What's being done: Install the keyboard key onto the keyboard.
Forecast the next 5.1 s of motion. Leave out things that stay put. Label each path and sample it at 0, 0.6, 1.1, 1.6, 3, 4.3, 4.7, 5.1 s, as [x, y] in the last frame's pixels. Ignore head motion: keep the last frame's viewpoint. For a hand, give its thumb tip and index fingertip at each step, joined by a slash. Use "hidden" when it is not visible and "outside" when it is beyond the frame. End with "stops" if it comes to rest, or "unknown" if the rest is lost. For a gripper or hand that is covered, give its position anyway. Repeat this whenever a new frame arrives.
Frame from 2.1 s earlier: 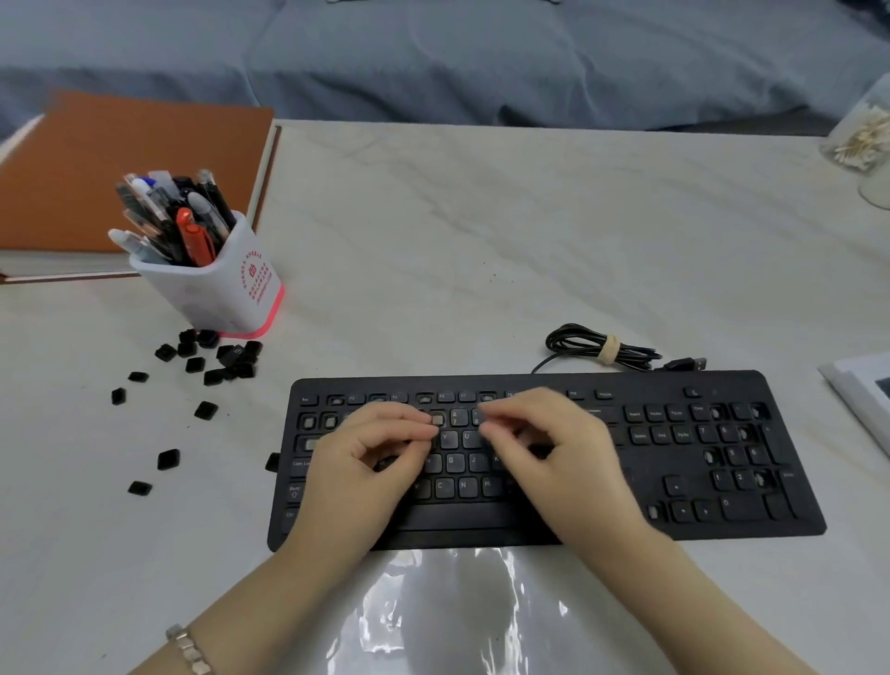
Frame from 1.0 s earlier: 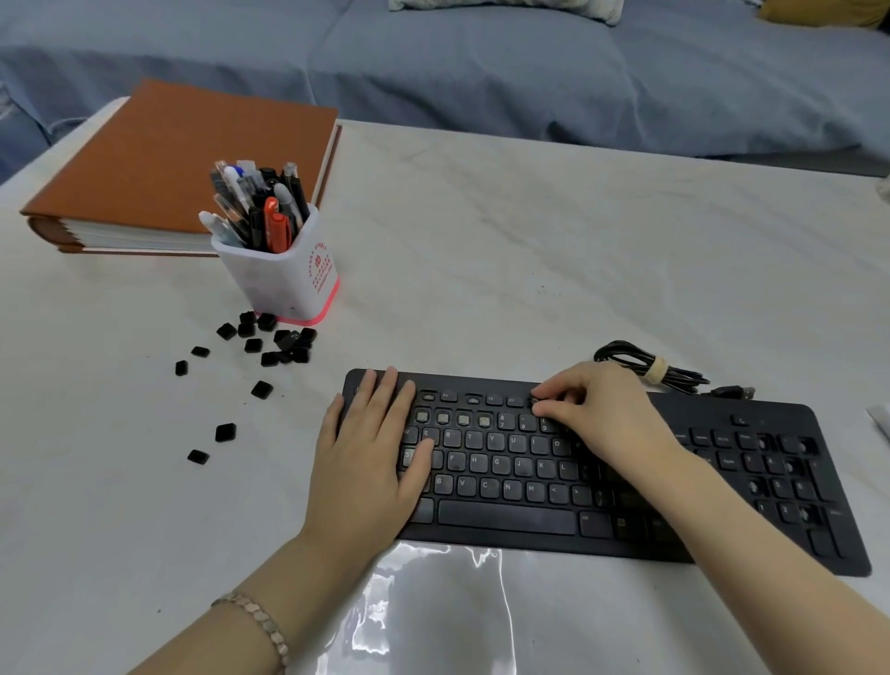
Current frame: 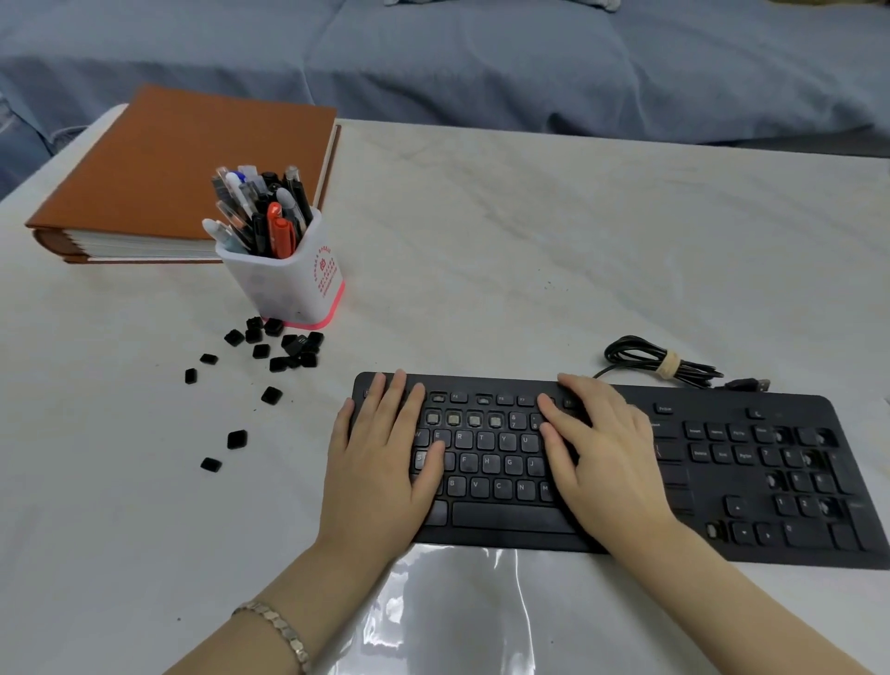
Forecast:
small black keycap: [210, 465] [213, 466] [274, 449] [380, 420] [398, 392] stops
left hand: [435, 437]/[420, 390] [226, 458]/[222, 434] [344, 425]/[358, 421] [376, 445]/[400, 404] [397, 394]/[408, 384] [392, 409]/[406, 395] [370, 397]/[386, 387] [345, 458]/[360, 432]
right hand: [550, 421]/[542, 403] [506, 403]/[521, 373] stops

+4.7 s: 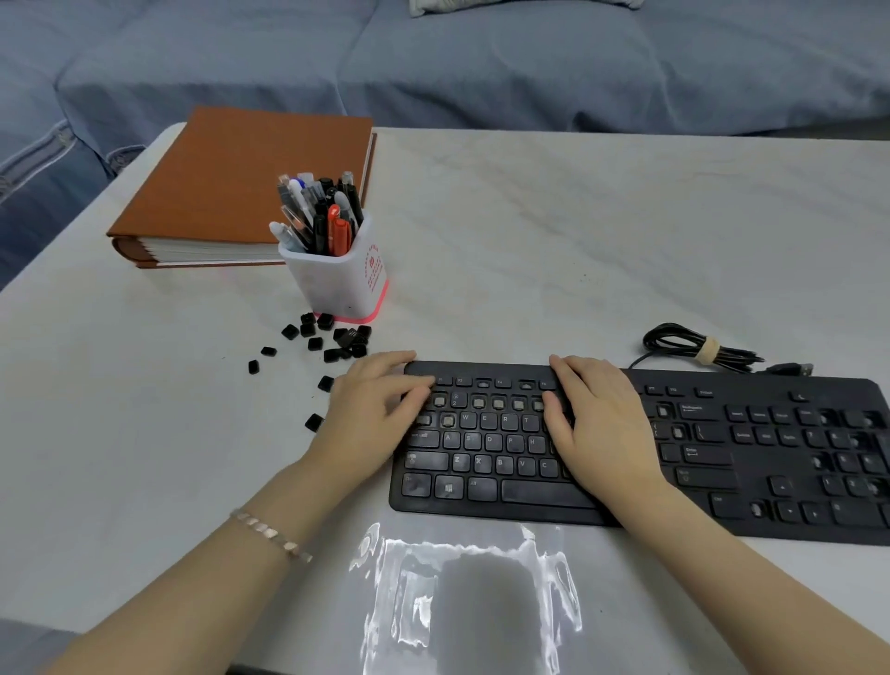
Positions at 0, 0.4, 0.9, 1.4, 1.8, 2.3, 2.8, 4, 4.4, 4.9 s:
square black keycap: hidden [390, 433] [397, 399] [433, 406] [408, 422] [473, 398] stops
square black keycap: [313, 422] [313, 422] [313, 422] [313, 422] [313, 422] [313, 422] [313, 422] hidden [369, 412] [479, 402]
left hand: [419, 383]/[433, 374] [397, 440]/[409, 416] [387, 392]/[407, 380] [421, 409]/[449, 388] [422, 430]/[422, 406] [474, 400]/[481, 382] [480, 393]/[489, 375] [342, 415]/[329, 384] [372, 412]/[379, 400] [466, 404]/[496, 383]

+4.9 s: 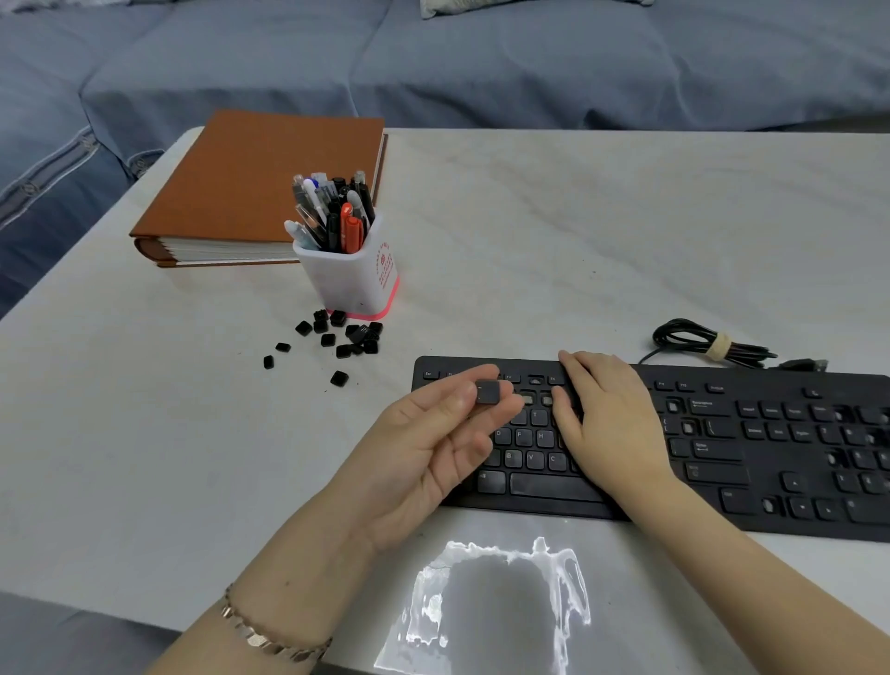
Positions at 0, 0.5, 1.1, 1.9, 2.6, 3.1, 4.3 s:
square black keycap: [487, 392] [487, 419] [474, 431] [429, 386] [427, 391] [429, 392] hidden
square black keycap: [339, 379] [339, 379] [339, 379] [339, 379] [339, 379] [339, 379] [414, 365]
left hand: [474, 395]/[504, 375] [484, 435]/[495, 403] [472, 450]/[472, 425] [410, 392]/[425, 377] [411, 396]/[423, 381] [436, 385]/[426, 389] [406, 359]/[423, 351]
right hand: [560, 381]/[569, 355] [561, 382]/[569, 357] [497, 429]/[482, 391] [429, 389]/[428, 372] [430, 397]/[426, 379] [446, 395]/[448, 358] [499, 375]/[504, 357]

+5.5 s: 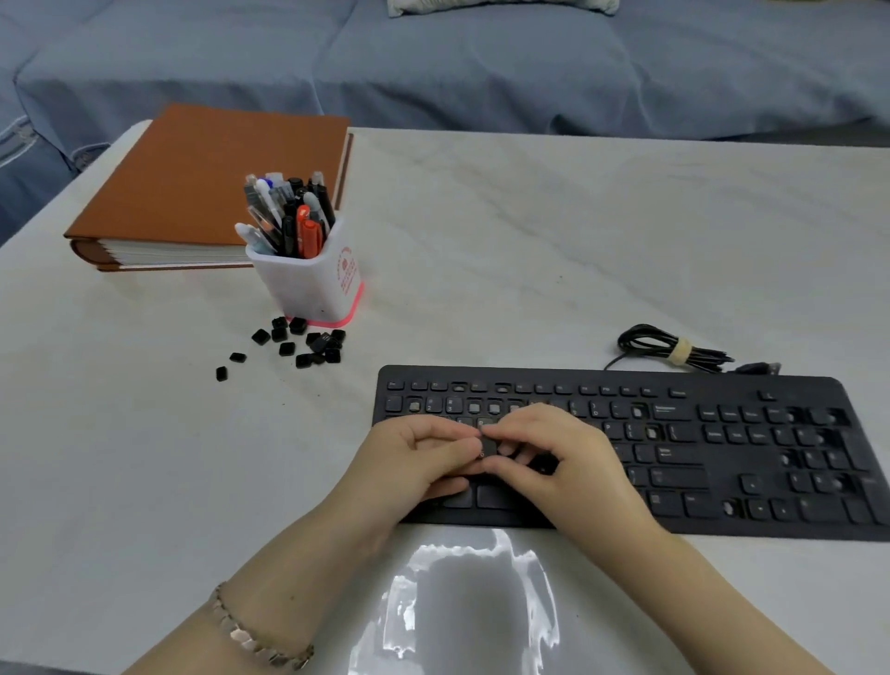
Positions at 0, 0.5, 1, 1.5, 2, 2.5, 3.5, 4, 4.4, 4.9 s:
square black keycap: [488, 445] [571, 409] [520, 404] [520, 405] [516, 406] [514, 406] hidden hidden hidden [520, 407]
small black keycap: [238, 358] [238, 358] [238, 358] [238, 358] [238, 358] [238, 358] [238, 370] [340, 386] [406, 406] hidden
small black keycap: [221, 373] [221, 373] [221, 373] [221, 373] [221, 373] [221, 373] [293, 396] [336, 410] [403, 423] [451, 461]
square black keycap: [317, 358] [317, 358] [317, 358] [317, 358] [317, 358] [317, 358] [318, 363] [436, 396] [502, 424] [575, 449]
left hand: [478, 443]/[483, 438] [456, 429]/[437, 381] [455, 431]/[439, 382] [454, 431]/[438, 382] [455, 431]/[437, 383] [454, 431]/[443, 385] [235, 363]/[233, 371] [340, 389]/[351, 403] [409, 400]/[420, 404] [467, 430]/[481, 439]
right hand: [478, 461]/[471, 432] [560, 419]/[561, 403] [513, 407]/[512, 390] [514, 409]/[514, 392] [512, 410]/[509, 395] [514, 418]/[521, 416] [312, 354]/[320, 350] [422, 421]/[429, 387] [480, 443]/[474, 392] [554, 461]/[554, 433]

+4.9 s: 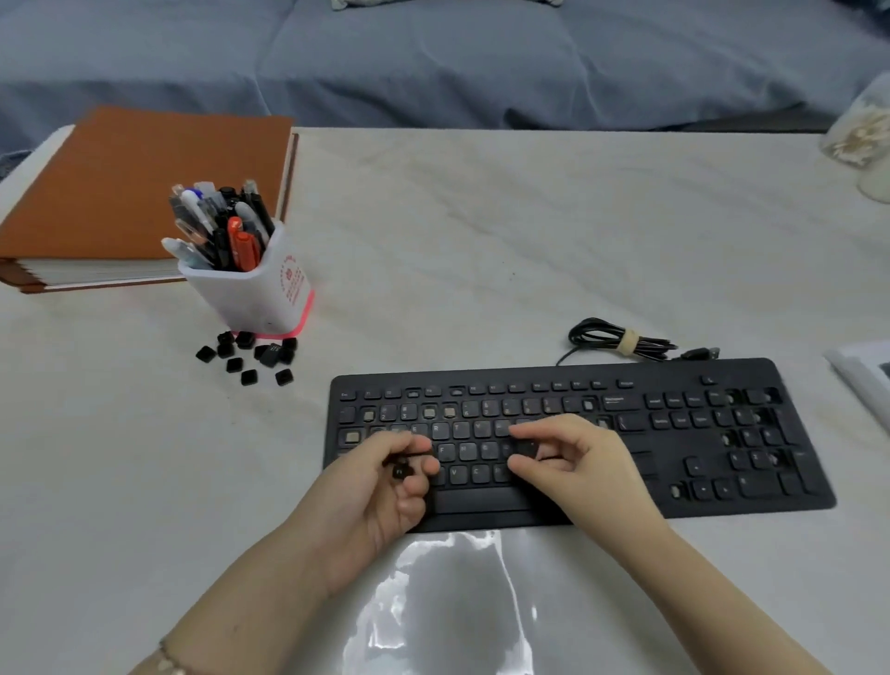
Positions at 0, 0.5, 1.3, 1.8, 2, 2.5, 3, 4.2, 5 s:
square black keycap: [524, 448] [738, 422] [770, 391] stops
left hand: [417, 437]/[431, 446] [568, 422]/[597, 437] [580, 422]/[605, 439] [575, 422]/[600, 439] [577, 422]/[599, 438] [576, 422]/[600, 440] [574, 421]/[598, 439] [547, 435]/[581, 427] [549, 433]/[581, 426]
right hand: [505, 461]/[502, 435] [721, 426]/[725, 409] [764, 402]/[755, 380] [763, 400]/[751, 377] [761, 397]/[750, 377] [774, 392]/[757, 378] [783, 406]/[762, 392] [764, 391]/[754, 373] [764, 392]/[758, 375]

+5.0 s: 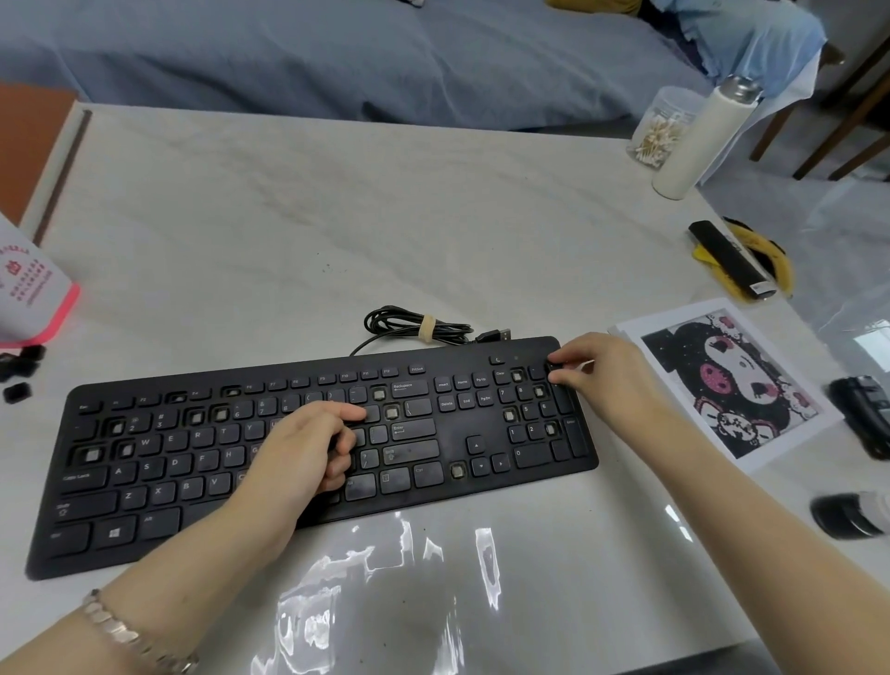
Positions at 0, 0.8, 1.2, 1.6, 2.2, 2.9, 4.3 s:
square black keycap: [555, 367] [557, 370] [553, 369] [556, 368] [556, 367] [557, 369] [522, 372]
left hand: [332, 427]/[365, 417] [334, 431]/[366, 422] [333, 429]/[366, 421] [334, 430]/[366, 421] [332, 430]/[365, 421] [332, 430]/[365, 421] [347, 423]/[374, 445]
right hand: [550, 368]/[547, 353] [543, 406]/[555, 368] [554, 371]/[549, 361] [554, 371]/[548, 360] [556, 374]/[550, 369] [557, 365]/[550, 367] [374, 431]/[358, 407]

